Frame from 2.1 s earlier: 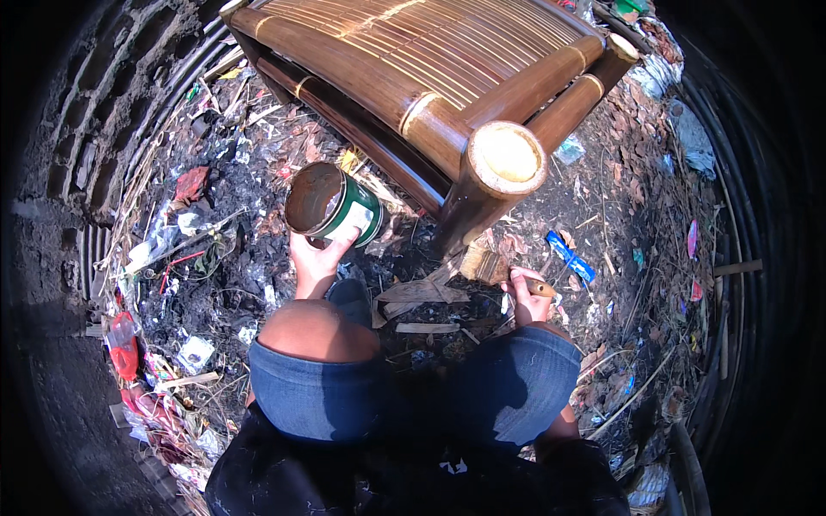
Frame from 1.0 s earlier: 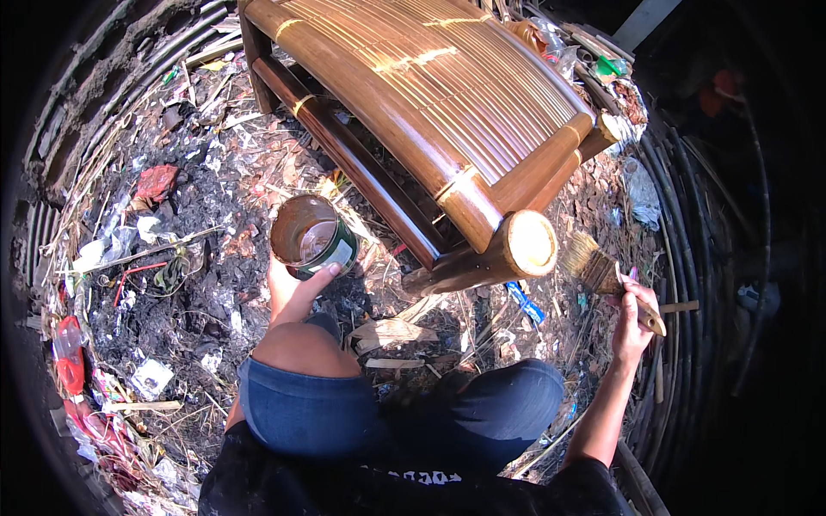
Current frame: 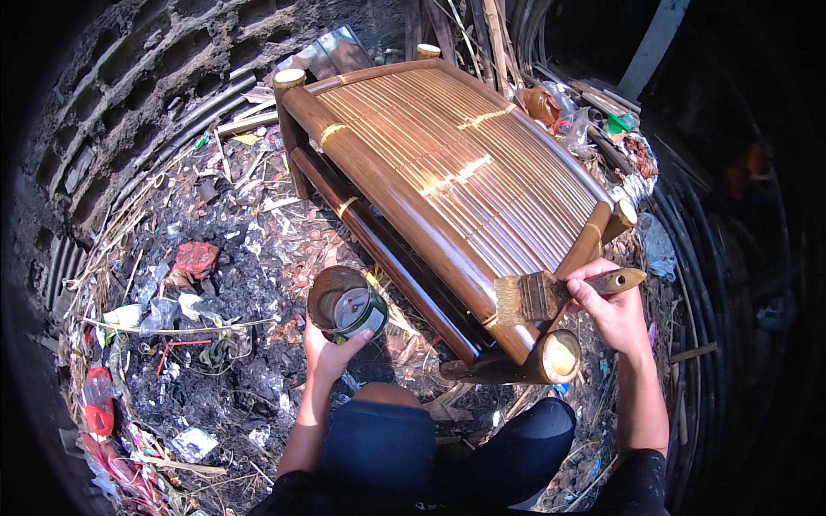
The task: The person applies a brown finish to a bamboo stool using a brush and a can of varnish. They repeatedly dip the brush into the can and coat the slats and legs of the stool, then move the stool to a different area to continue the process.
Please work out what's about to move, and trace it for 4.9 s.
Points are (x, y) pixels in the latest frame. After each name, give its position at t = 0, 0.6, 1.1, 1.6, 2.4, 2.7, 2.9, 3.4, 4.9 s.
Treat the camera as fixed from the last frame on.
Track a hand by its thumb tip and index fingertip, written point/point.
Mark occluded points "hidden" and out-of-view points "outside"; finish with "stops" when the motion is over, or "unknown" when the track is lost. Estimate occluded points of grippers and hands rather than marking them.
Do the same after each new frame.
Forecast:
green varnish can: (346, 304) (269, 226) hidden hidden hidden (738, 155) (749, 208) (749, 262) (633, 337)
wooden-handled paintbrush: (561, 292) (647, 407) outside outside (621, 321) (560, 316) (567, 323) (592, 293) (605, 151)
bamboo stool: (445, 187) (445, 187) (445, 187) (445, 187) (445, 187) (445, 187) (445, 187) (456, 184) (517, 166)
left hand: (370, 332)/(339, 298) (329, 313)/(271, 219) unknown
right hand: (577, 284)/(577, 281) (658, 399)/(654, 403) outside outside (613, 292)/(605, 289) (570, 286)/(557, 284) (568, 289)/(558, 285) (584, 256)/(580, 256) (588, 145)/(584, 151)

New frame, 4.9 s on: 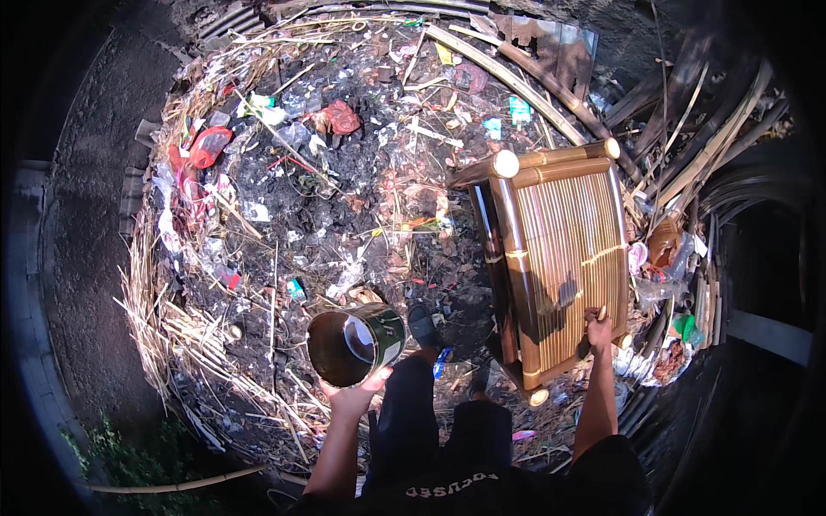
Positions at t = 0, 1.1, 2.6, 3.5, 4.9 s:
green varnish can: (355, 343) (356, 193) (375, 180) (296, 291) (453, 245)
wooden-handled paintbrush: (592, 330) hidden (654, 204) (463, 458) (513, 309)
bamboo stool: (555, 264) (548, 237) (595, 252) stops
left hand: (382, 369)/(343, 339) (368, 208)/(348, 202) (398, 205)/(376, 199) (313, 333)/(287, 275) (456, 279)/(440, 230)
right hand: (589, 314)/(587, 312) (559, 193)/(553, 192) (652, 204)/(653, 202) (464, 454)/(465, 453) (519, 317)/(519, 313)

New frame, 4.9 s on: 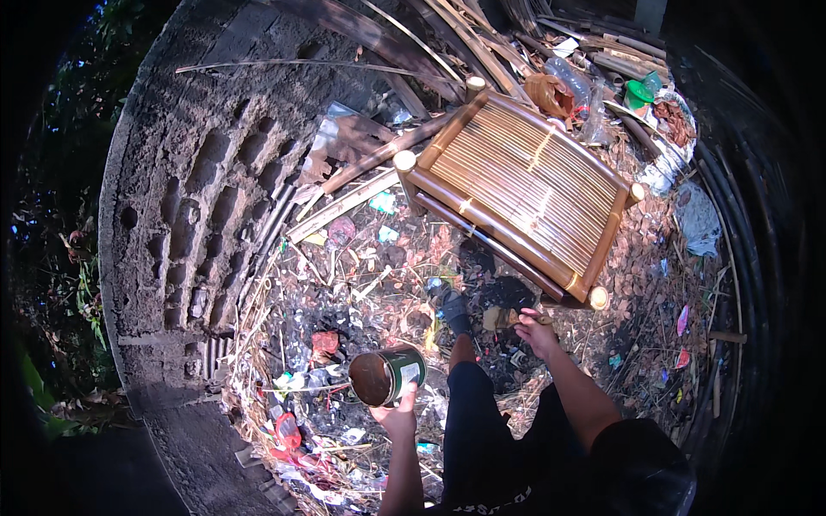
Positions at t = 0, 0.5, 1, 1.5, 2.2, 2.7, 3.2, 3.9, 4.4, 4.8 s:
green varnish can: (387, 374) (321, 314) (321, 324) (330, 314) (366, 291) (417, 309) (452, 328) (581, 418) (637, 425) (671, 366)
wooden-handled paintbrush: (512, 317) (442, 224) (430, 233) (447, 219) (552, 301) (578, 306) (578, 301) (613, 466) (652, 438) (674, 399)
left hand: (409, 385)/(375, 375) (331, 316)/(314, 325) (324, 326)/(312, 335) (337, 317)/(320, 322) (375, 307)/(355, 306) (423, 333)/(400, 307) (466, 357)/(429, 317) (585, 447)/(576, 411) (630, 459)/(631, 399) (663, 408)/(658, 335)
right hand: (521, 317)/(521, 312) (446, 225)/(448, 224) (430, 232)/(433, 233) (445, 216)/(449, 216) (545, 303)/(550, 303) (578, 311)/(582, 310) (574, 304)/(576, 302) (623, 462)/(620, 464) (660, 433)/(653, 437) (680, 395)/(675, 397)

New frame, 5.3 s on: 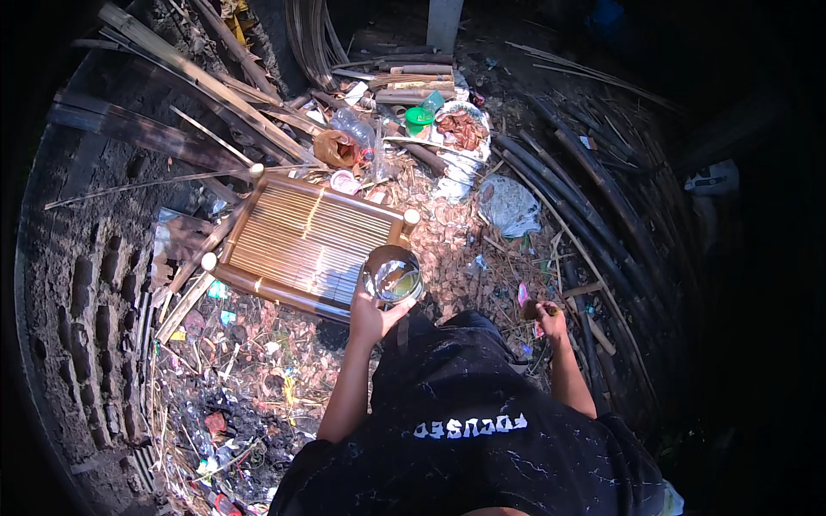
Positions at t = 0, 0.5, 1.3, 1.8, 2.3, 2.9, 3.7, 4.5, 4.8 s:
green varnish can: (394, 277) (449, 202) (496, 115) (482, 82) (492, 81) (534, 85) (549, 82) (555, 73) (554, 65)
wooden-handled paintbrush: (537, 310) (550, 254) (560, 193) (559, 151) (537, 112) (560, 120) (565, 134) (577, 143) (592, 157)
left hand: (417, 303)/(388, 265) (466, 228)/(431, 193) (510, 131)/(474, 111) (501, 93)/(461, 80) (513, 85)/(476, 81) (554, 91)/(519, 87) (567, 89)/(534, 80) (569, 83)/(549, 71) (566, 75)/(551, 63)
right hand: (538, 309)/(538, 310) (546, 312)/(545, 315) (560, 185)/(559, 190) (555, 142)/(556, 149) (535, 107)/(535, 112) (554, 117)/(555, 124) (561, 129)/(562, 133) (576, 138)/(575, 141) (591, 151)/(589, 155)

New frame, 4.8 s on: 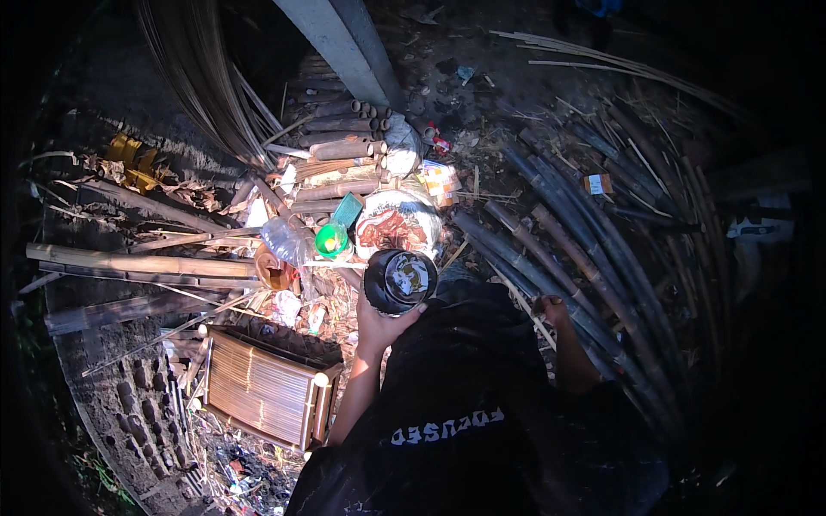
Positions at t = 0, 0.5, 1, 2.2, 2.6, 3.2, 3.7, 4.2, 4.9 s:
green varnish can: (399, 280) (403, 241) (424, 161) (478, 15) (534, 8) (587, 46) (566, 67) (480, 48) (429, 43)
wooden-handled paintbrush: (539, 307) (546, 308) (559, 305) (528, 175) (553, 126) (469, 133) (438, 65) (420, 77) (423, 64)
left hand: (419, 306)/(394, 274) (424, 271)/(394, 231) (439, 193)/(418, 161) (480, 26)/(477, 12) (527, 14)/(535, 5) (571, 40)/(593, 48) (553, 56)/(569, 70) (475, 38)/(479, 50) (432, 33)/(428, 48)
right hand: (541, 297)/(538, 300) (551, 299)/(545, 309) (563, 296)/(560, 302) (523, 166)/(522, 171) (550, 118)/(550, 124) (476, 130)/(468, 130) (441, 68)/(444, 64) (420, 81)/(420, 81) (420, 70)/(422, 70)

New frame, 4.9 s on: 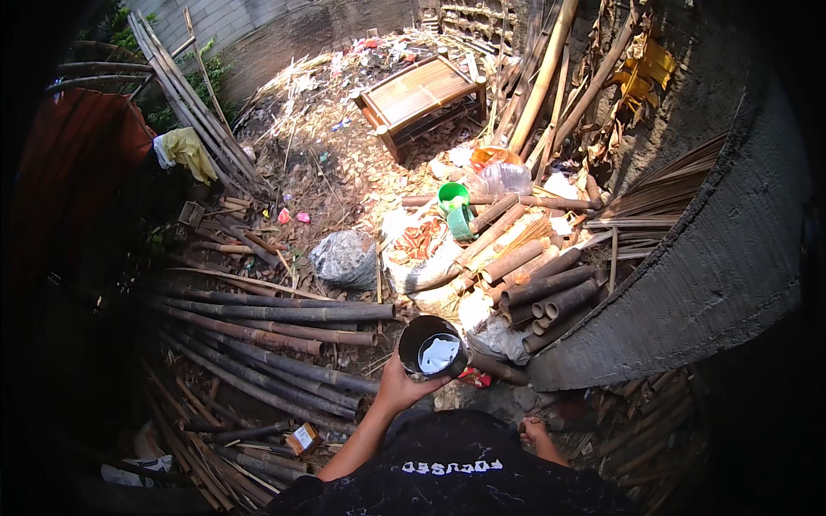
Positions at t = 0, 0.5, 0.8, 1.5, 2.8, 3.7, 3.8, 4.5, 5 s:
green varnish can: (432, 348) (421, 336) (418, 331) (406, 331) (389, 340) (397, 343) (399, 343) (414, 344) (403, 335)
wooden-handled paintbrush: (527, 430) (529, 401) (530, 409) (572, 367) (590, 359) (582, 357) (583, 358) (539, 370) (486, 373)
left hand: (447, 377)/(425, 338) (435, 367)/(413, 324) (431, 360)/(410, 319) (419, 360)/(400, 319) (403, 370)/(381, 326) (410, 373)/(391, 331) (411, 374)/(392, 330) (428, 373)/(406, 330) (417, 364)/(384, 319)
right hand: (523, 419)/(523, 422) (525, 395)/(527, 394) (529, 398)/(530, 401) (581, 351)/(579, 358) (593, 345)/(590, 353) (586, 350)/(585, 353) (586, 350)/(585, 353) (536, 361)/(541, 363) (482, 372)/(484, 368)

